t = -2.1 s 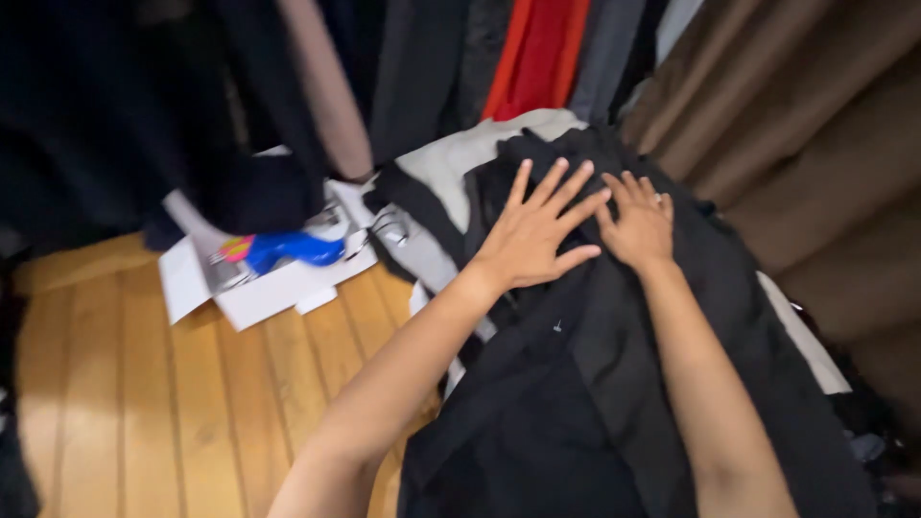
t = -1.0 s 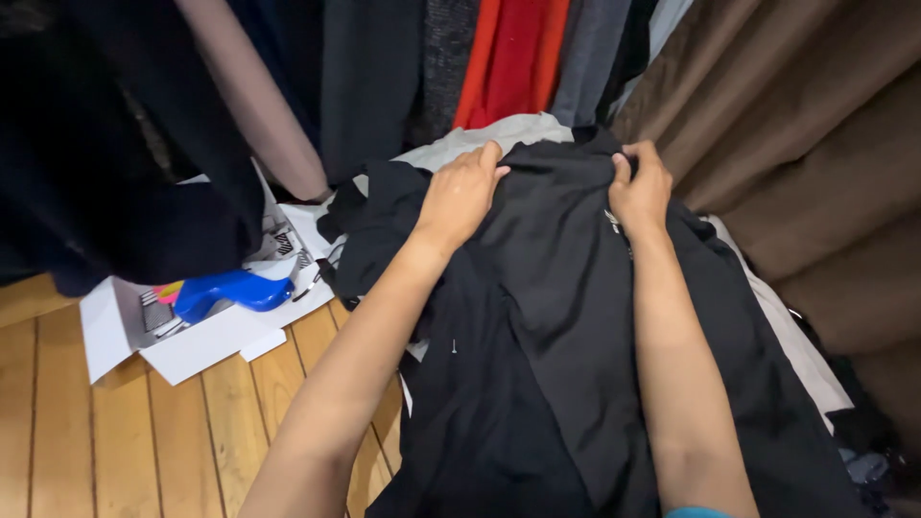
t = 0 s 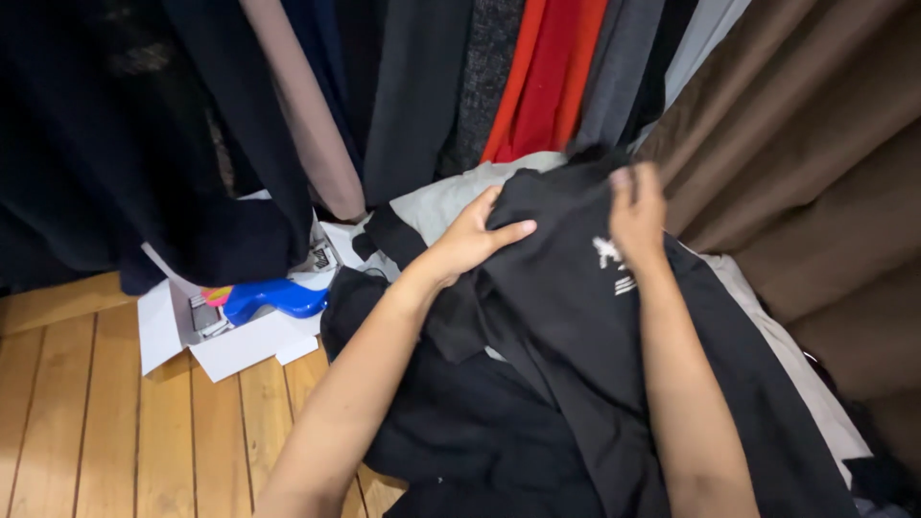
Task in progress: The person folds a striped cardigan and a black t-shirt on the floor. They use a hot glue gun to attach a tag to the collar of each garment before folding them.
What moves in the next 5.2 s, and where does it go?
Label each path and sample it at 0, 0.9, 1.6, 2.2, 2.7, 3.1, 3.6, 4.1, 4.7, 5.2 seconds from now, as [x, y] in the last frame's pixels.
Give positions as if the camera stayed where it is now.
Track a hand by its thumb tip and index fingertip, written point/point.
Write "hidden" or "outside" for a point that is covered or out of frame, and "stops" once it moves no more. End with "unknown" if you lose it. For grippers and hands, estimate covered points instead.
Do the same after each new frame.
black t-shirt with white logo: [597, 324] [573, 374] [361, 453] [302, 472] [263, 498] [226, 494] [194, 500] stops
dark navy garment: [468, 424] [468, 424] [468, 424] [468, 424] [468, 424] [468, 424] outside [656, 428] [565, 284] [533, 250]
left hand: [535, 225]/[526, 191] [405, 293]/[410, 280] outside outside [237, 461]/[250, 419] [342, 450]/[343, 439] [431, 412]/[435, 396] [489, 435]/[505, 383] [565, 252]/[561, 220] [550, 289]/[550, 248]
right hand: [620, 173]/[625, 163] [545, 259]/[560, 249] [254, 401]/[264, 369] [173, 486]/[169, 453] [271, 486]/[278, 436] [426, 445]/[436, 392] outside/[529, 492] [733, 331]/[729, 335] [622, 328]/[643, 278] [623, 322]/[630, 269]

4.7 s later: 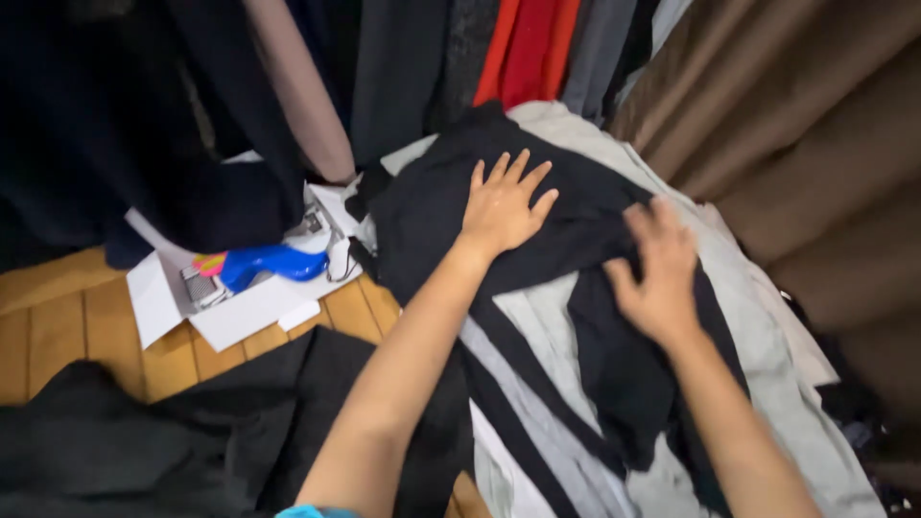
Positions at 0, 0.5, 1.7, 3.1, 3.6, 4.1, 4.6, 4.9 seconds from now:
black t-shirt with white logo: [216, 446] [216, 446] [242, 447] outside [275, 515] [271, 511] outside outside
dark navy garment: [554, 230] [523, 199] stops
left hand: [554, 195]/[549, 164] [541, 231]/[539, 191] [101, 492]/[109, 483] [138, 435]/[115, 409] [116, 430]/[94, 401] [203, 404]/[193, 384] [187, 397]/[178, 396] [187, 395]/[178, 393]
right hand: [612, 263]/[631, 213] [612, 261]/[618, 208] [219, 405]/[227, 371] [205, 421]/[201, 391] [226, 364]/[226, 356] [206, 392]/[200, 383] [202, 392]/[196, 385] [194, 392]/[196, 390]

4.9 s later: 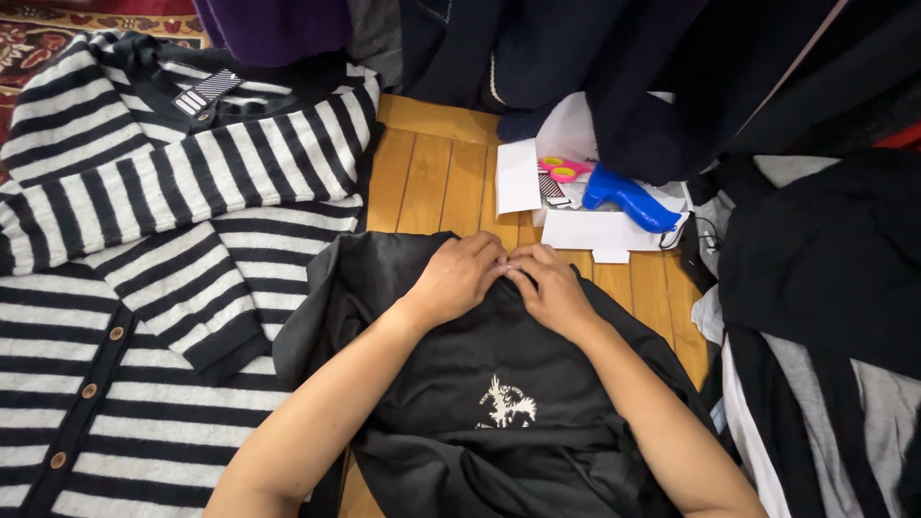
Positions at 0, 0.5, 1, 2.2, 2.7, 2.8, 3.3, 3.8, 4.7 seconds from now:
blue tagging gun: [627, 197] [627, 197] [616, 185] [651, 242] [654, 243] [651, 242] [650, 240] [615, 257] [531, 298]
left hand: [506, 272]/[497, 265] [489, 265]/[489, 244] [489, 262]/[490, 247] [565, 181]/[570, 179] [539, 191]/[540, 184] [536, 193]/[539, 186] [547, 175]/[550, 181] [514, 196]/[529, 188] [494, 290]/[501, 265]
right hand: [509, 272]/[507, 271] [569, 240]/[563, 223] [636, 210]/[639, 184] [606, 225]/[594, 226] [615, 229]/[601, 229] [617, 227]/[604, 229] [615, 227]/[602, 231] [579, 241]/[567, 244] [490, 300]/[494, 294]

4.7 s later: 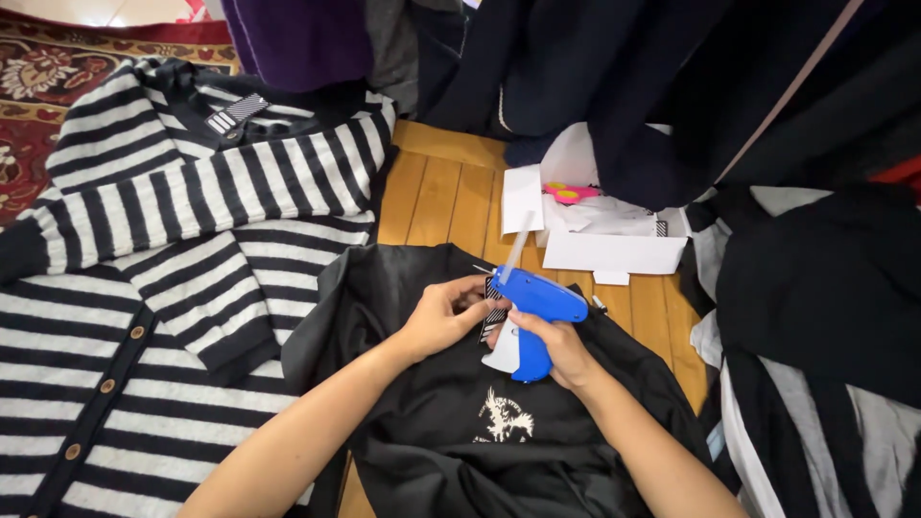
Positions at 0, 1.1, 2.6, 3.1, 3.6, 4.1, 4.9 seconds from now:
black-and-white striped hang tag: [492, 307] [488, 297] [508, 289] [506, 285] [505, 287] [499, 293] [504, 300]
left hand: [499, 303]/[506, 280] [484, 284]/[485, 261] [476, 288]/[480, 273] [499, 281]/[492, 280] [507, 279]/[497, 277] [487, 268]/[492, 270] [479, 261]/[486, 265]
right hand: [495, 312]/[499, 308] [506, 313]/[497, 303] [515, 301]/[508, 295] [515, 298]/[507, 293] [513, 298]/[505, 293] [508, 310]/[499, 302] [512, 319]/[510, 305]

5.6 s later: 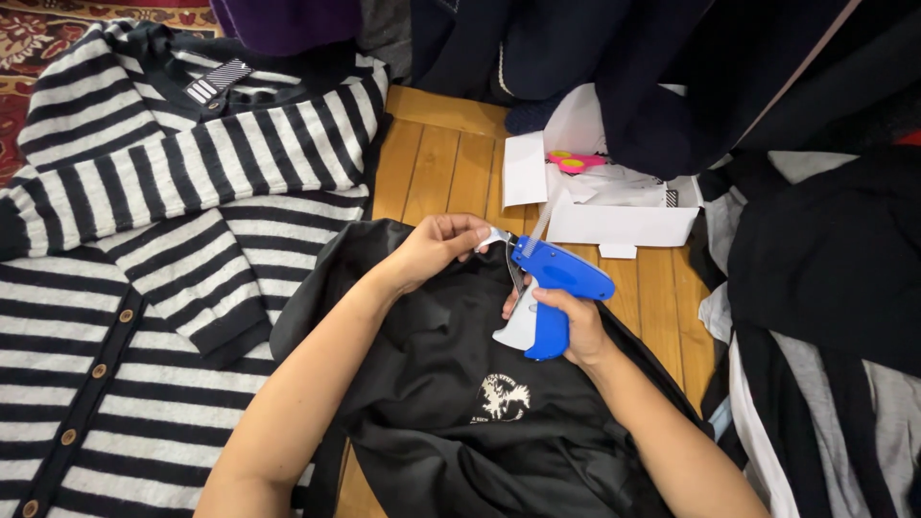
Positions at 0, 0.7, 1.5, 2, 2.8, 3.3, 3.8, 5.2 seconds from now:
blue tagging gun: [554, 288] [558, 290] [552, 290] [555, 294] [588, 278] [603, 279] [619, 287] [635, 196]
black-and-white striped hang tag: [514, 272] [519, 272] [508, 286] [508, 289] [471, 272] [485, 275] [503, 269] [503, 269]
left hand: [488, 233]/[499, 234] [496, 239]/[508, 234] [514, 254]/[518, 242] [511, 255]/[518, 242] [477, 238]/[479, 235] [491, 264]/[500, 241] [442, 248]/[426, 226] [422, 225]/[395, 205]
right hand: [522, 287]/[513, 277] [540, 297]/[527, 286] [541, 275]/[518, 293] [543, 275]/[527, 299] [564, 265]/[556, 289] [572, 295]/[579, 280] [592, 298]/[599, 286] [646, 252]/[650, 222]

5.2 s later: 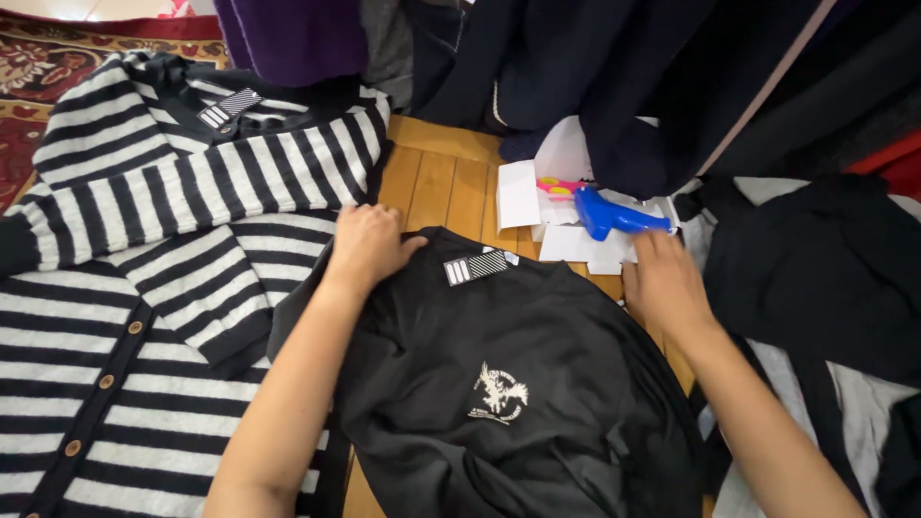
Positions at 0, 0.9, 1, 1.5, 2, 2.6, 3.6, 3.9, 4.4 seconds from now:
black t-shirt with white logo: [501, 391] [523, 373] [516, 367] [518, 358] [509, 363] [512, 356] [506, 346] [507, 342] [499, 339]
left hand: [421, 242]/[395, 223] [328, 191]/[315, 192] [322, 190]/[312, 192] [317, 178]/[304, 179] [375, 306]/[325, 303] [398, 267]/[386, 262] [375, 349]/[381, 318] [359, 292]/[373, 305] [368, 318]/[368, 328]
right hand: [628, 267]/[631, 239] [681, 312]/[677, 302] [696, 315]/[687, 304] [706, 267]/[708, 263] [655, 376]/[692, 404] [643, 327]/[651, 324] [624, 371]/[634, 354] [680, 312]/[683, 315] [650, 336]/[642, 330]

